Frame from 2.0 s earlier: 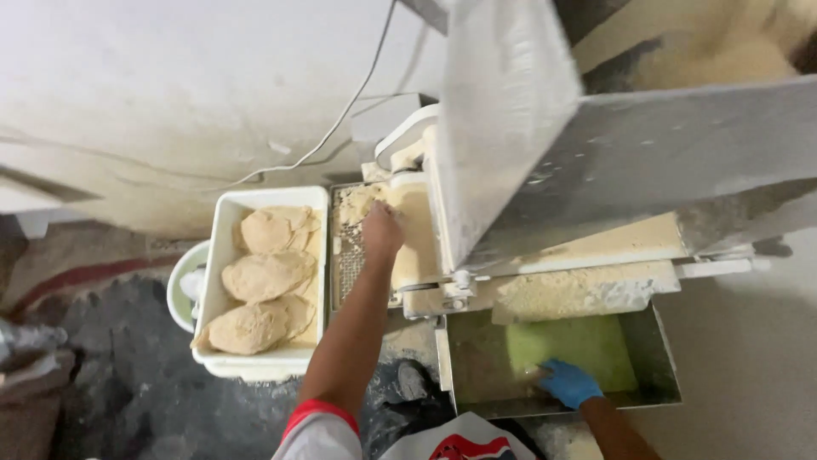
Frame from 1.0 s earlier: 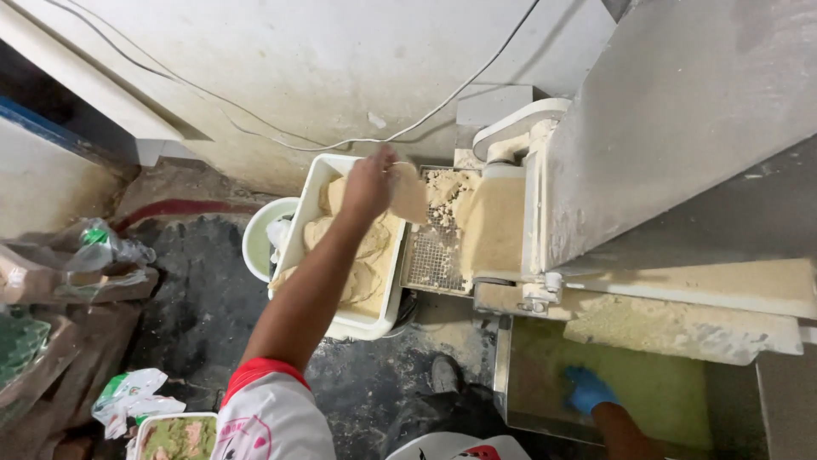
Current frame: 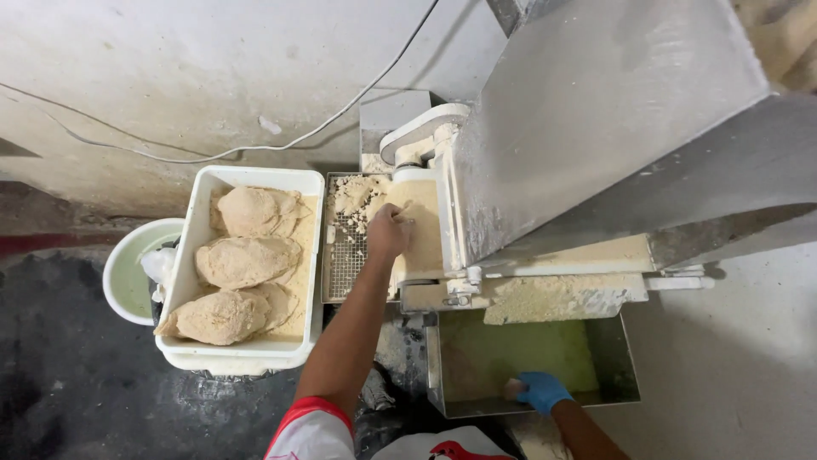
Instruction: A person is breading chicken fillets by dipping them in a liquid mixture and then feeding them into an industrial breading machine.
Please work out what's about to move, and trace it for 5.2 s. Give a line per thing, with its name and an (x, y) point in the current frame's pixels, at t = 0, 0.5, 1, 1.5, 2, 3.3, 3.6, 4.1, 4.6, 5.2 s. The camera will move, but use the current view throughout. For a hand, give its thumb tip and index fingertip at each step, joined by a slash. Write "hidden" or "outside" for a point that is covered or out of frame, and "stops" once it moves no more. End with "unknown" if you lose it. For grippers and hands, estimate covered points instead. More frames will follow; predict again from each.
chicken fillet: (513, 387) (580, 358) (636, 358) (657, 273) (671, 242) (671, 242) (549, 237) (427, 233) (429, 221) (439, 211)
breaded chicken fillet: (415, 230) (386, 185) (335, 195) (349, 199) (353, 292) (539, 228) (539, 228) (539, 228) hidden hidden
raw chicken fillet: hidden hidden hidden hidden hidden hidden hidden (560, 350) (557, 367) (554, 387)
left hand: (401, 222)/(404, 221) (404, 190)/(399, 178) (358, 201)/(353, 191) (372, 210)/(364, 199) (405, 308)/(393, 290) (458, 356)/(442, 339) (416, 280)/(399, 278) (400, 212)/(393, 211) (415, 217)/(403, 218) (420, 194)/(416, 179)
right hand: (512, 397)/(517, 377) (549, 345)/(551, 330) (577, 332)/(572, 321) (630, 237)/(637, 232) (503, 367)/(494, 352) (535, 342)/(533, 334) (534, 343)/(532, 342) (565, 342)/(562, 333) (543, 395)/(551, 394) (541, 390)/(566, 393)

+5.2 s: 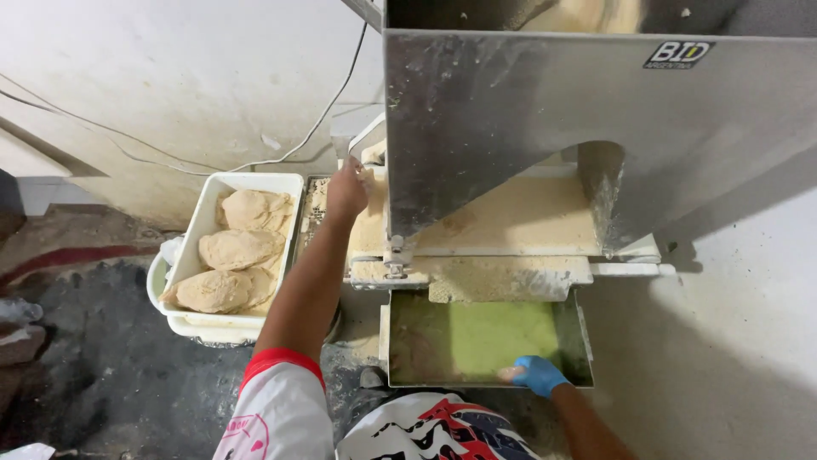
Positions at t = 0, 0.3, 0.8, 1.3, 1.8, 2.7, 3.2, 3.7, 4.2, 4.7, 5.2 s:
chicken fillet: (370, 192) (364, 192) (388, 284) (514, 213) hidden hidden hidden (393, 225) (382, 233) (359, 215) (365, 206)
breaded chicken fillet: hidden hidden hidden hidden (375, 219) (346, 195) (265, 249) (257, 203) (243, 207) stops
raw chicken fillet: (511, 373) (503, 374) (505, 369) (506, 372) (520, 351) (560, 199) hidden hidden hidden hidden hidden
raw chicken fillet: hidden hidden hidden hidden hidden hidden hidden (434, 353) (468, 351) (498, 331) (543, 250)
left hand: (362, 181)/(360, 169) (343, 173)/(347, 156) (370, 280)/(375, 261) (484, 222)/(492, 212) (368, 195)/(353, 205) (341, 191)/(337, 180) (260, 243)/(250, 231) (250, 202)/(237, 193) (372, 217)/(356, 206) (353, 204)/(345, 198) (351, 194)/(344, 187)
right hand: (497, 375)/(522, 380) (506, 375)/(508, 374) (504, 369)/(499, 369) (509, 372)/(506, 373) (531, 358)/(534, 365) (564, 207)/(564, 202) (423, 344)/(422, 337) (435, 346)/(427, 339) (470, 344)/(474, 346) (506, 327)/(508, 318) (578, 245)/(587, 232)

